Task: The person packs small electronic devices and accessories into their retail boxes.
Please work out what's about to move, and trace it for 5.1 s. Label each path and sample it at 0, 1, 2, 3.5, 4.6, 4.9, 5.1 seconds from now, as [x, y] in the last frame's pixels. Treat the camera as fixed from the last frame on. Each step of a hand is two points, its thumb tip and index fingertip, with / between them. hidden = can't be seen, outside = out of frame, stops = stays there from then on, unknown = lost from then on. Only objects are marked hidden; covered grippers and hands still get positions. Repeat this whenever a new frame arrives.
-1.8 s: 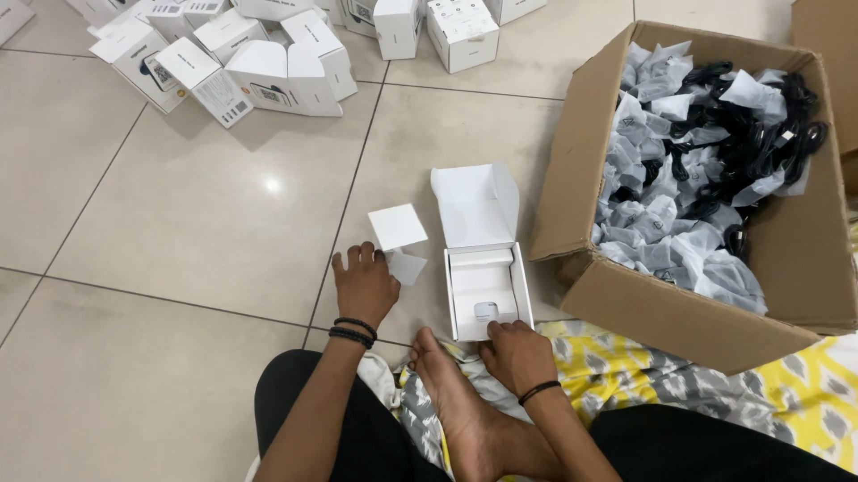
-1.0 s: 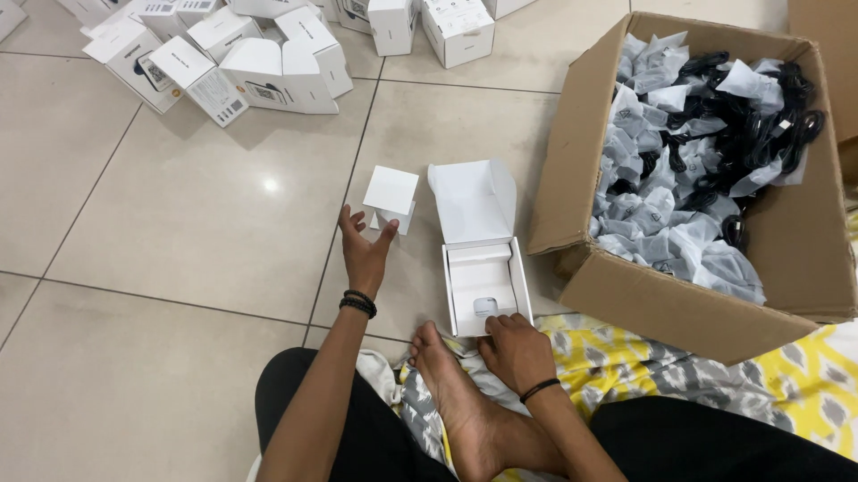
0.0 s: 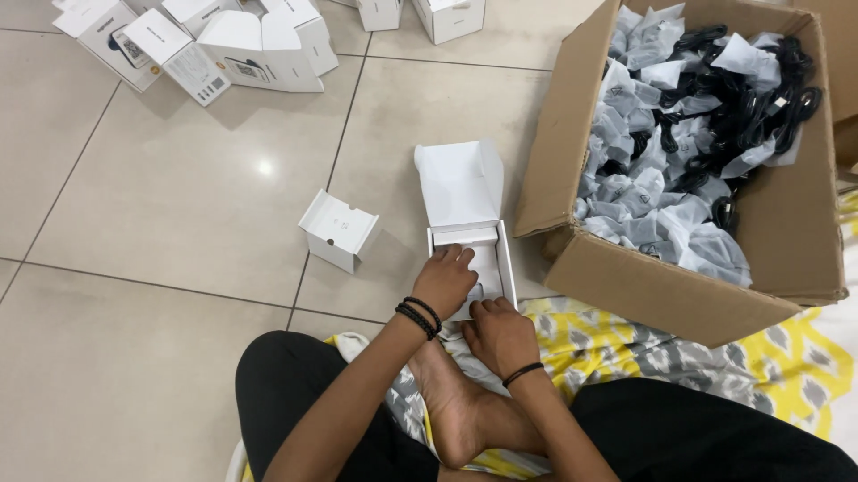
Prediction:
coiled black USB cable: hidden hidden hidden [838, 211] [467, 251] stops
adapter in translucent wrap: hidden hidden [686, 203] [755, 150] [443, 267] [457, 293] [464, 285]
left hand: [463, 287]/[468, 283] [471, 271]/[470, 264] [689, 220]/[686, 214] [745, 168]/[705, 169] [435, 266]/[421, 249] [446, 275]/[454, 261] [441, 269]/[447, 257]
right hand: [466, 327]/[477, 318] [464, 325]/[475, 305] [807, 246]/[805, 246] [801, 226]/[800, 236] [450, 303]/[450, 289] [455, 318]/[466, 279] [464, 305]/[470, 278]

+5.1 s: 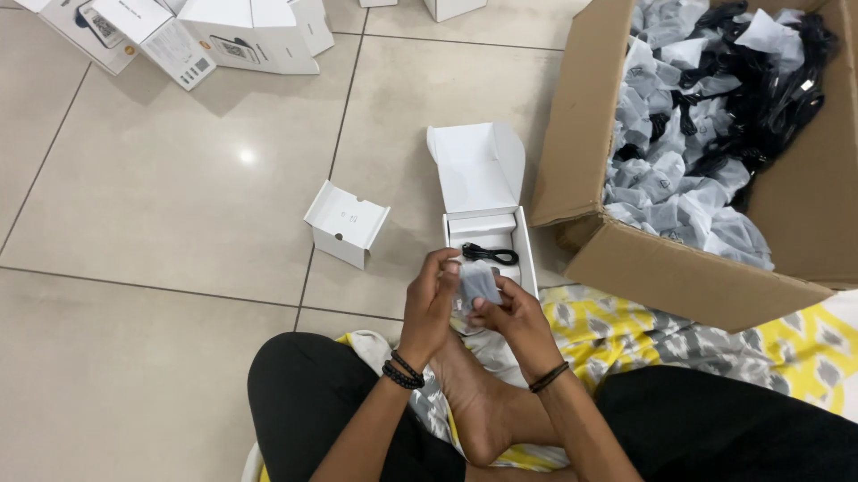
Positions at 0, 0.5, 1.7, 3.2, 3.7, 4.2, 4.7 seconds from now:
white folded cardboard insert: [346, 224] [346, 224] [346, 224] [487, 258] [500, 260] [494, 250] [484, 247]
adapter in translucent wrap: [479, 285] [481, 247] [485, 242] hidden hidden hidden hidden
left hand: [457, 270]/[461, 256] [458, 279]/[456, 243] [458, 282]/[450, 242] [455, 278]/[451, 262] [483, 286]/[507, 230] [490, 268]/[499, 224] [458, 193]/[430, 171]
right hand: [479, 305]/[483, 276] [485, 247]/[480, 259] [484, 244]/[487, 240] [520, 282]/[532, 249] [514, 303]/[536, 253] [514, 301]/[528, 253] [516, 228]/[533, 202]

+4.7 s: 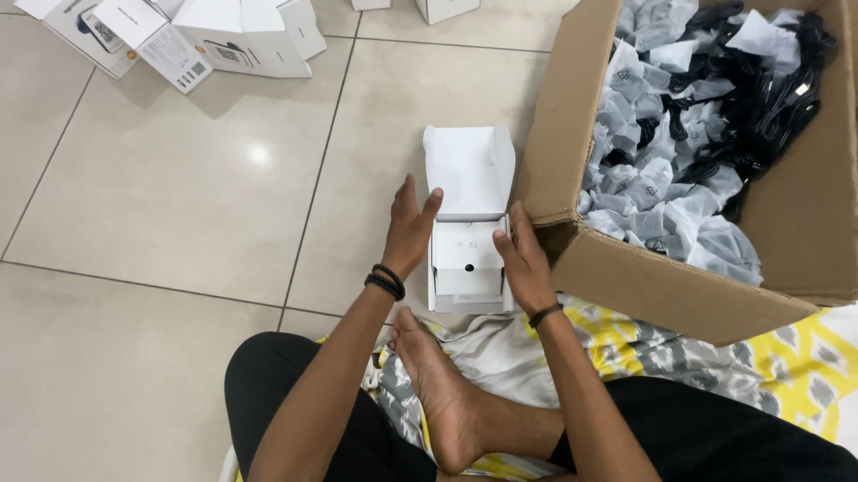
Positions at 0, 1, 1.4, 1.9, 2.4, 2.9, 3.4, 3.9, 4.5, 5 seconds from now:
white retail box with QR device picture: [471, 261] [471, 270] [472, 273] [486, 259] [491, 279] [487, 269] outside outside hidden hidden
white retail box with QR device picture: hidden hidden [387, 226] [387, 226] [387, 226] [387, 226] [387, 226] [387, 226] [387, 226] [445, 232]
left hand: [441, 196]/[416, 174] [402, 237]/[431, 225] [447, 280]/[425, 242] [442, 281]/[436, 251] [431, 294]/[434, 249] [462, 289]/[434, 247] outside [776, 288]/[839, 243] [365, 244]/[332, 220] [399, 249]/[387, 237]
right hand: [499, 233]/[519, 206] [551, 251]/[524, 236] [507, 285]/[518, 257] [537, 286]/[534, 254] [564, 293]/[545, 252] [525, 289]/[536, 249] outside outside [447, 267]/[453, 243] [489, 238]/[493, 213]

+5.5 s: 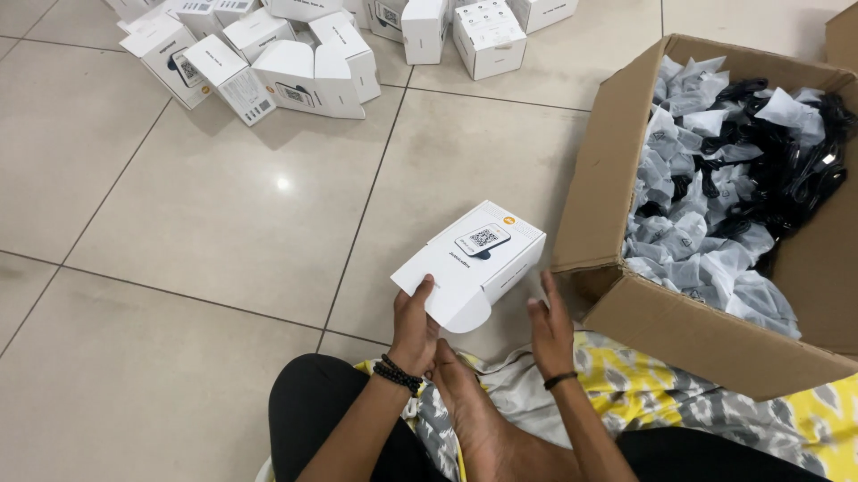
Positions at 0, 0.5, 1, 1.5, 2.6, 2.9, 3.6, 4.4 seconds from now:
white retail box with QR device picture: [479, 260] [505, 296] [512, 301] [503, 303] [505, 290] stops
white folded cardboard insert: hidden hidden hidden [509, 296] [371, 265] stops
adapter in translucent wrap: hidden hidden hidden hidden hidden hidden [739, 248] [832, 272]
left hand: [430, 280]/[436, 272] [513, 350]/[527, 353] [553, 287]/[549, 257] [500, 315]/[492, 283] [468, 292]/[456, 263] [646, 291]/[648, 271] [742, 257]/[727, 245] [716, 212]/[716, 216]
right hand: [534, 300]/[544, 277] [504, 392]/[508, 380] [503, 363]/[507, 340] [495, 363]/[499, 334] [495, 369]/[507, 335] [711, 298]/[719, 286] [833, 274]/[844, 261] [833, 276]/[836, 282]

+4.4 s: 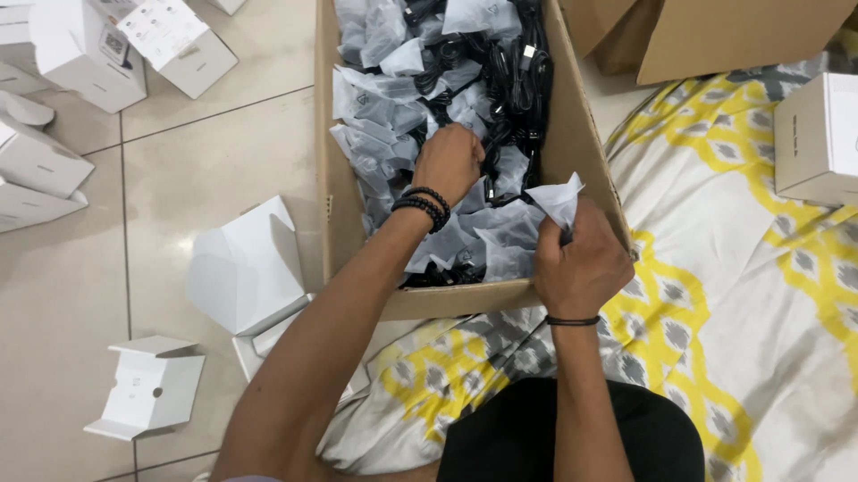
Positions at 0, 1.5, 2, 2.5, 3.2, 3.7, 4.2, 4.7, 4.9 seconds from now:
white folded cardboard insert: [147, 388] [147, 388] [147, 388] [147, 388] [147, 388] [147, 388] [149, 383] [171, 362] [261, 359]
adapter in translucent wrap: [558, 205] [316, 417] [317, 418] [315, 350] [318, 326] [313, 324] hidden hidden hidden
left hand: [471, 158]/[475, 160] [199, 443]/[202, 427] [283, 418]/[296, 396] [278, 406]/[261, 367] [279, 410]/[264, 372] [281, 412]/[262, 374] [148, 426]/[97, 418] [110, 472]/[87, 448] [173, 469]/[167, 416]
right hand: [559, 210]/[566, 214] [321, 457]/[319, 430] [319, 439]/[324, 401] [311, 340]/[327, 357] [320, 314]/[330, 333] [319, 336]/[321, 316] [241, 376]/[231, 337] [171, 403]/[172, 367] [263, 387]/[264, 364]

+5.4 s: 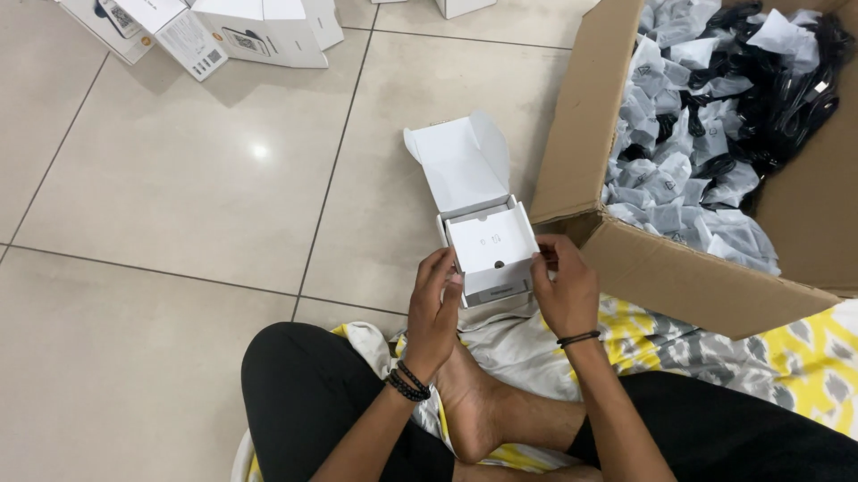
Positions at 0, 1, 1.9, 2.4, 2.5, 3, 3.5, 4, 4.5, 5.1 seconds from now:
white retail box with QR device picture: [489, 254] [489, 254] [474, 248] [483, 252] [484, 253] [487, 259] [488, 271] [504, 259] [514, 260] [504, 249]
left hand: [456, 277]/[456, 250] [501, 257]/[505, 209] [398, 176]/[415, 161] [415, 225]/[439, 211] [424, 232]/[440, 213] [447, 254]/[453, 217] [479, 276]/[455, 229] [469, 261]/[458, 240] [447, 264]/[457, 223] [465, 268]/[451, 216]
right hand: [538, 254]/[540, 241] [518, 287]/[521, 255] [571, 167]/[525, 172] [574, 212]/[532, 210] [570, 219]/[533, 212] [568, 233]/[539, 223] [528, 280]/[542, 249] [540, 277]/[543, 250] [597, 282]/[568, 243] [554, 269]/[556, 245]

